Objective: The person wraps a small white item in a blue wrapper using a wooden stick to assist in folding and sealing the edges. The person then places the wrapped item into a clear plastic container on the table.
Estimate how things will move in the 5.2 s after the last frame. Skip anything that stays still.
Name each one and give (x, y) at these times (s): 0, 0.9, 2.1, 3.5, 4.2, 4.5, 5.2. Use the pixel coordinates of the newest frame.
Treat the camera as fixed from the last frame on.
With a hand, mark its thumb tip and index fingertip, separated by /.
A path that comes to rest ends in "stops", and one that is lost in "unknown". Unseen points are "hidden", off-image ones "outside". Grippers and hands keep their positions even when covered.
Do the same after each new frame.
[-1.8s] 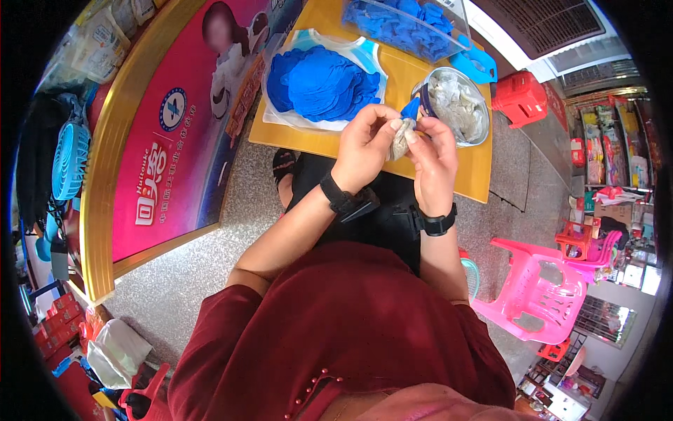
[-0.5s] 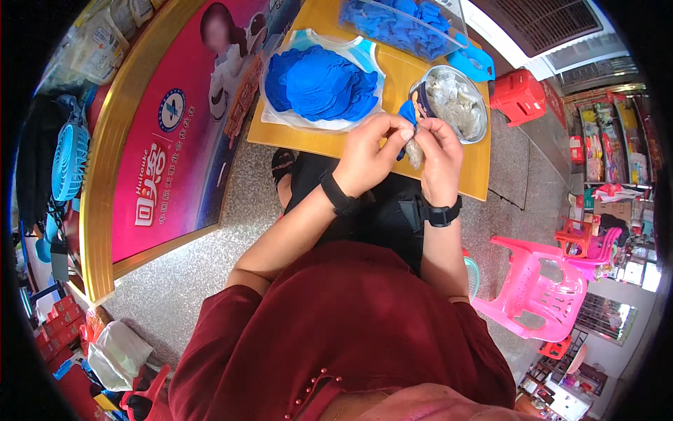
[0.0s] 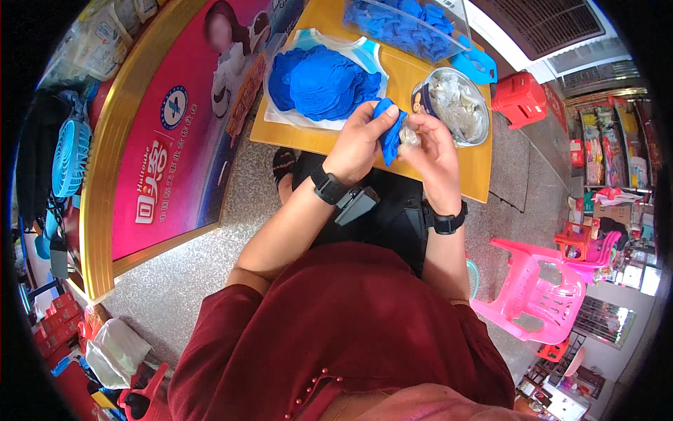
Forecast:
small off-white item: (409, 137) (407, 146) (437, 139) (409, 143) (427, 139) stops
blue wrapper: (389, 131) (381, 143) (412, 134) (385, 125) (412, 118) stops
left hand: (392, 106)/(397, 111) (386, 113)/(403, 121) (402, 115)/(404, 121) (386, 108)/(397, 107) (405, 132)/(401, 132) stops
right hand: (409, 134)/(412, 122) (452, 353)/(454, 354) (423, 135)/(423, 129) (402, 149)/(401, 136) (421, 138)/(422, 133) (415, 141)/(421, 135) (414, 139)/(420, 132)

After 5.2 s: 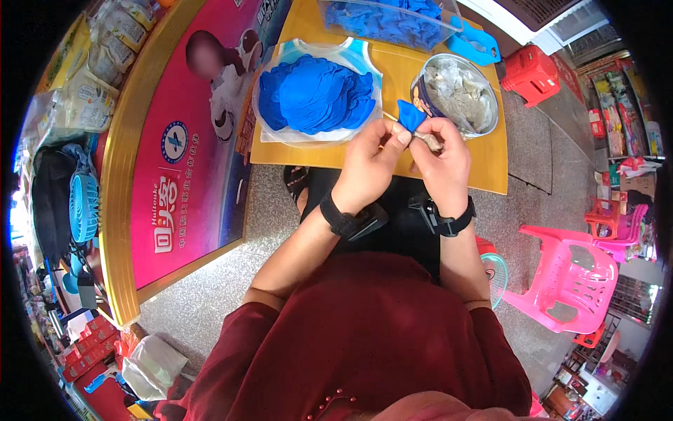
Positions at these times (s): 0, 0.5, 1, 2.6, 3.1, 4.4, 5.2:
small off-white item: (428, 141) (421, 145) (404, 140) (413, 142) (411, 134) (404, 148) (392, 155)
blue wrapper: (410, 118) (401, 125) (386, 140) (405, 114) (401, 113) (393, 140) (385, 133)
left hand: (403, 134)/(403, 136) (394, 122)/(385, 114) (386, 118)/(398, 125) (399, 133)/(399, 105) (396, 131)/(395, 105) (403, 136)/(394, 106) (394, 123)/(383, 93)
right hand: (413, 140)/(419, 131) (409, 147)/(410, 136) (405, 153)/(408, 133) (410, 147)/(411, 133) (409, 145)/(409, 130) (403, 150)/(404, 146) (402, 148)/(401, 139)

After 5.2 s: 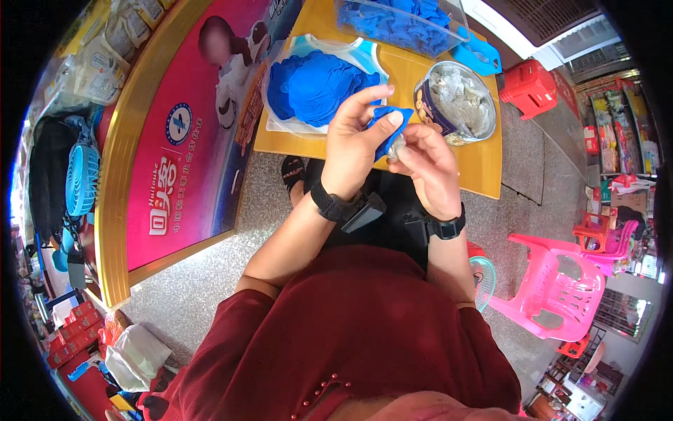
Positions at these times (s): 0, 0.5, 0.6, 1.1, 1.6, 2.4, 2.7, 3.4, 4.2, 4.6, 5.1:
small off-white item: (395, 149) (404, 138) (403, 132) hidden hidden hidden hidden hidden hidden hidden hidden
blue wrapper: (391, 128) (397, 119) (393, 116) (398, 116) (406, 117) (419, 140) (421, 138) (413, 135) (415, 135) (422, 132) (400, 108)
left hand: (401, 119)/(391, 91) (397, 111)/(393, 95) (390, 107)/(388, 95) (395, 114)/(401, 105) (412, 129)/(413, 110) (430, 158)/(420, 115) (425, 147)/(416, 116) (406, 119)/(397, 91) (412, 133)/(408, 100) (421, 133)/(415, 89) (395, 104)/(385, 63)
right hand: (405, 144)/(405, 135) (411, 140)/(416, 133) (400, 150)/(410, 127) (399, 153)/(411, 122) (411, 150)/(415, 121) (427, 128)/(431, 121) (444, 125)/(440, 124) (420, 140)/(423, 130) (412, 149)/(414, 138) (422, 141)/(416, 125) (411, 108)/(405, 108)

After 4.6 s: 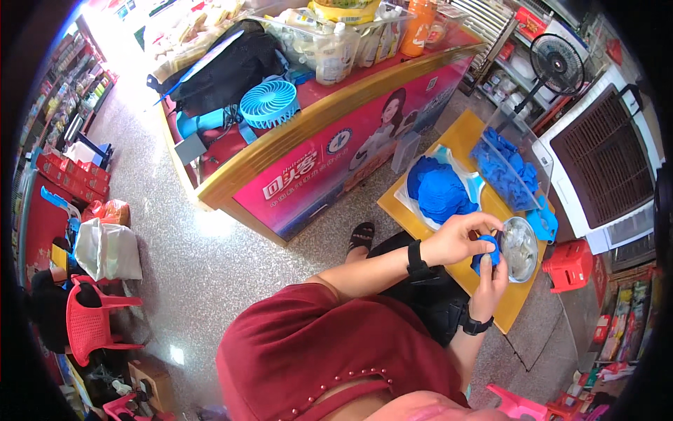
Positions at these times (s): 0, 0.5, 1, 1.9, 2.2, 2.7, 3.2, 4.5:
blue wrapper: (487, 253) (484, 230) (476, 217) (527, 170) (527, 170) hidden hidden hidden
left hand: (491, 249)/(501, 223) (487, 226)/(493, 200) (482, 208)/(486, 185) (436, 193)/(436, 183) (431, 197)/(432, 189) (435, 208)/(439, 205) (433, 209)/(435, 207) (459, 208)/(457, 197)
right hand: (488, 255)/(488, 246) (492, 233)/(487, 232) (484, 223)/(481, 219) (534, 173)/(535, 174) (524, 215)/(521, 209) (511, 252)/(512, 252) (497, 229)/(496, 228) (465, 211)/(462, 211)

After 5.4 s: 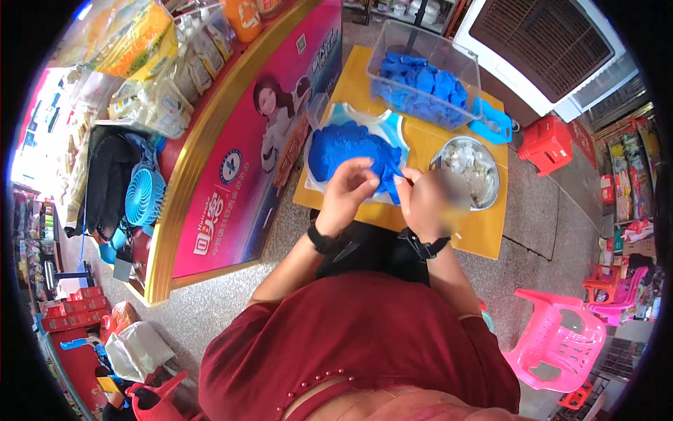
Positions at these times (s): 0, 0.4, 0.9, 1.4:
blue wrapper: (388, 173) (461, 159) (456, 165) (456, 165)
left hand: (375, 184)/(370, 163) (294, 195)/(298, 196) (323, 173)/(324, 170) (358, 267)/(358, 262)
right hand: (400, 178)/(402, 176) (471, 172)/(477, 163) (326, 295)/(318, 289) (331, 317)/(324, 314)

